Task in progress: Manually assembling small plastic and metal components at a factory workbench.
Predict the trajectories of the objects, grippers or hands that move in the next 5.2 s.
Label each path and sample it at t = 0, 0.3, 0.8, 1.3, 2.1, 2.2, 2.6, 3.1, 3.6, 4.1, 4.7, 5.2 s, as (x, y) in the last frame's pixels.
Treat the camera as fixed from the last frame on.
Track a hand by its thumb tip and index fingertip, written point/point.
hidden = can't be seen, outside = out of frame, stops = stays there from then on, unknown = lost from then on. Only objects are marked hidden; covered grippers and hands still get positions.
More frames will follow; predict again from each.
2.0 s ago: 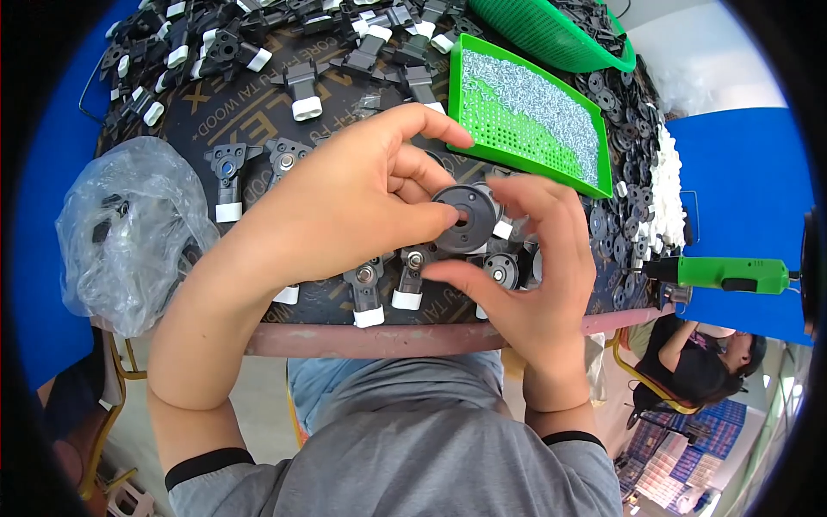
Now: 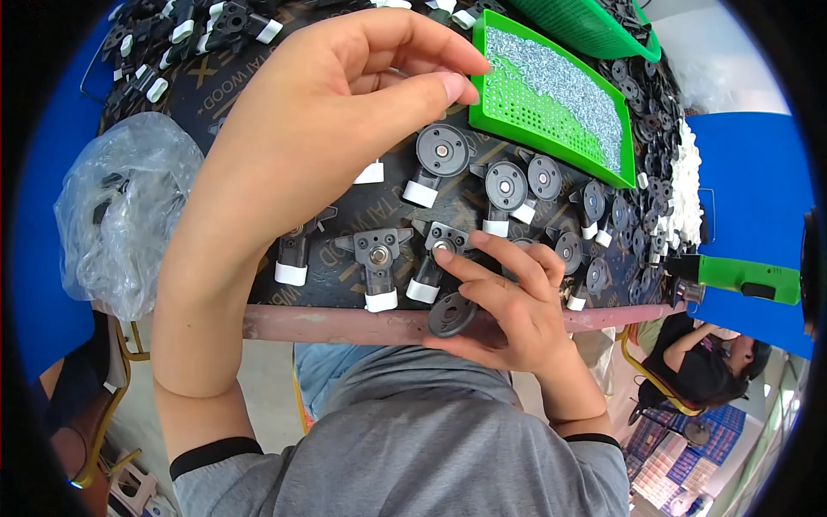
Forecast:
black plastic disc: (451, 314) (468, 274) (442, 250) stops
black plastic disc: hidden hidden hidden hidden hidden hidden hidden (387, 43) (406, 17) outside (396, 48) (372, 104)
black plastic disc: hidden hidden hidden hidden hidden hidden hidden hidden (372, 54) (332, 43) (339, 78) (290, 39)
left hand: (455, 83)/(469, 69) (453, 86)/(464, 71) (452, 83)/(459, 71) (429, 78)/(437, 64) (398, 64)/(406, 56) (408, 63)/(418, 53) (411, 19)/(427, 18) (349, 3)/(445, 12) (360, 13)/(399, 23) outside/(381, 15) (358, 15)/(361, 38) outside
right hand: (431, 342)/(470, 289) (441, 310)/(487, 252) (440, 289)/(456, 224) (744, 345)/(747, 341) (637, 199)/(645, 188) (641, 200)/(651, 190) (746, 320)/(756, 320) (417, 46)/(402, 18) (420, 28)/(400, 11) (425, 41)/(391, 1) (403, 115)/(406, 32) (405, 146)/(373, 68)

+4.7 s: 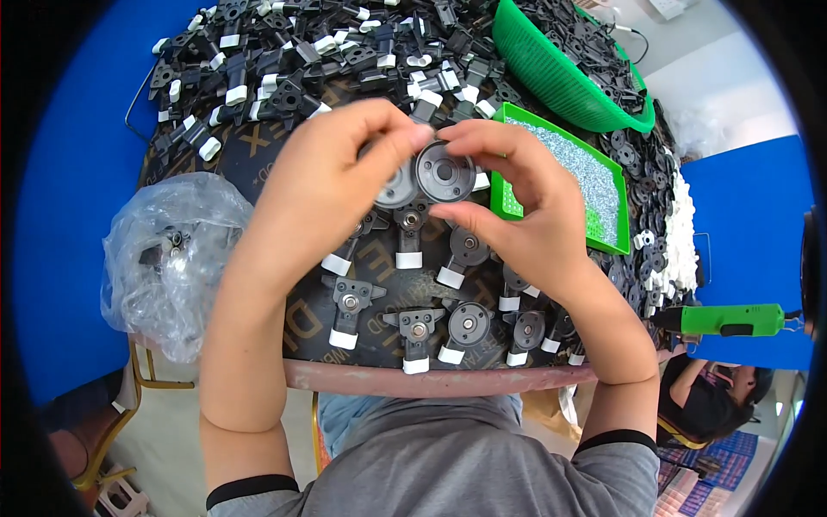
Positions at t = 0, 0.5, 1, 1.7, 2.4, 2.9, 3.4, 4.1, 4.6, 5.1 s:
black plastic disc: (445, 171) (420, 208) (413, 201) (414, 215) (415, 216) (401, 221) stops
black plastic disc: (394, 184) (354, 143) (369, 188) (349, 117) (390, 160) (400, 153) (410, 141) (369, 202) (357, 220) (358, 216)
left hand: (411, 130)/(411, 146) (372, 102)/(380, 106) (400, 182)/(387, 175) (359, 81)/(374, 97) (382, 151)/(370, 146) (393, 133)/(376, 136) (400, 150)/(382, 146) (323, 93)/(327, 75) (303, 109)/(338, 68) (335, 121)/(353, 72)
right hand: (442, 216)/(449, 149) (440, 237)/(419, 173) (439, 225)/(417, 156) (435, 239)/(410, 184) (431, 246)/(413, 190) (428, 167)/(430, 153) (422, 143)/(429, 134) (386, 228)/(382, 171) (370, 245)/(366, 195) (371, 243)/(365, 193)

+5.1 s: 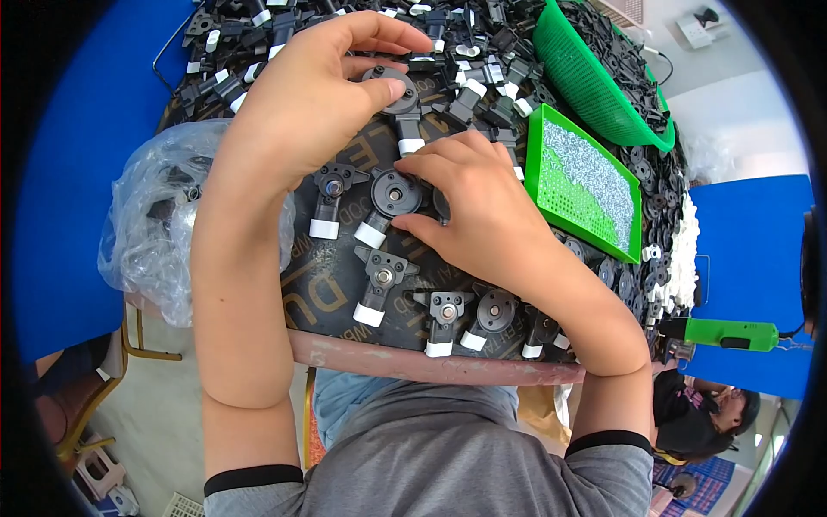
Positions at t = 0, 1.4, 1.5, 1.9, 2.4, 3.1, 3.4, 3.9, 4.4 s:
black plastic disc: (389, 89) (441, 133) (418, 140) (341, 182) (332, 182) (337, 181) (341, 181) (331, 173) (331, 173)
left hand: (398, 90)/(422, 47) (424, 138)/(412, 131) (393, 121)/(383, 109) (341, 50)/(323, 36) (346, 66)/(320, 53) (352, 79)/(323, 63) (353, 78)/(321, 63) (369, 85)/(341, 68) (317, 82)/(311, 71)
right hand: (407, 220)/(408, 169) (436, 170)/(456, 123) (415, 174)/(425, 114) (334, 209)/(345, 155) (329, 213)/(338, 158) (326, 212)/(343, 158) (327, 208)/(348, 155) (345, 205)/(375, 135) (688, 374)/(685, 362)

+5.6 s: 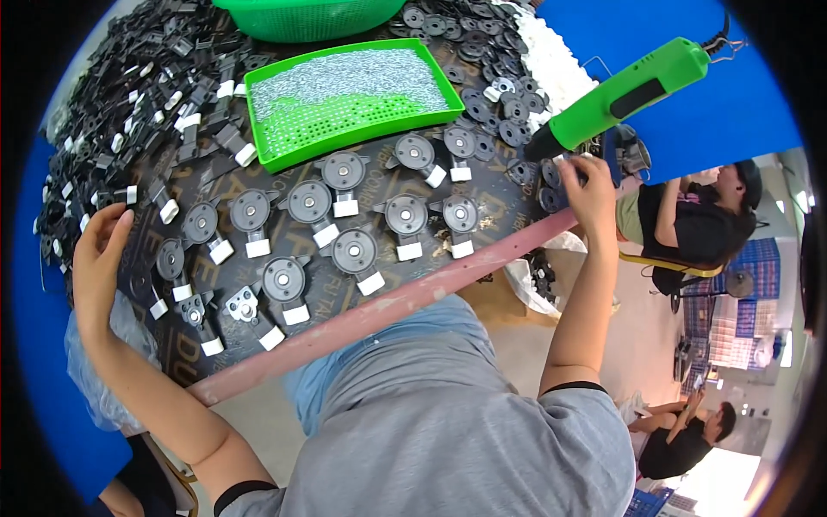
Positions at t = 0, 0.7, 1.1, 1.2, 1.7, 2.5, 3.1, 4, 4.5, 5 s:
black plastic disc: hidden (534, 284) (267, 330) (258, 331) (272, 361) (251, 309) (250, 309) (252, 318) stops
black plastic disc: hidden hidden (220, 343) (208, 356) (275, 401) (254, 377) (232, 358) (234, 342) (213, 304) (210, 316)
left hand: (124, 217)/(123, 210) (157, 233)/(145, 196) (197, 368)/(192, 350) (187, 369)/(184, 354) (273, 386)/(275, 387) (257, 389)/(227, 360) (222, 376)/(189, 356) (225, 356)/(216, 360) (238, 344)/(193, 331) (243, 339)/(183, 328)
right hand: (563, 167)/(575, 158) (514, 306)/(522, 273) (295, 363)/(255, 318) (281, 353)/(242, 297) (301, 370)/(290, 369) (286, 326)/(233, 297) (284, 330)/(234, 297) (238, 360)/(190, 341) (224, 324)/(186, 293) (224, 316)/(179, 246)

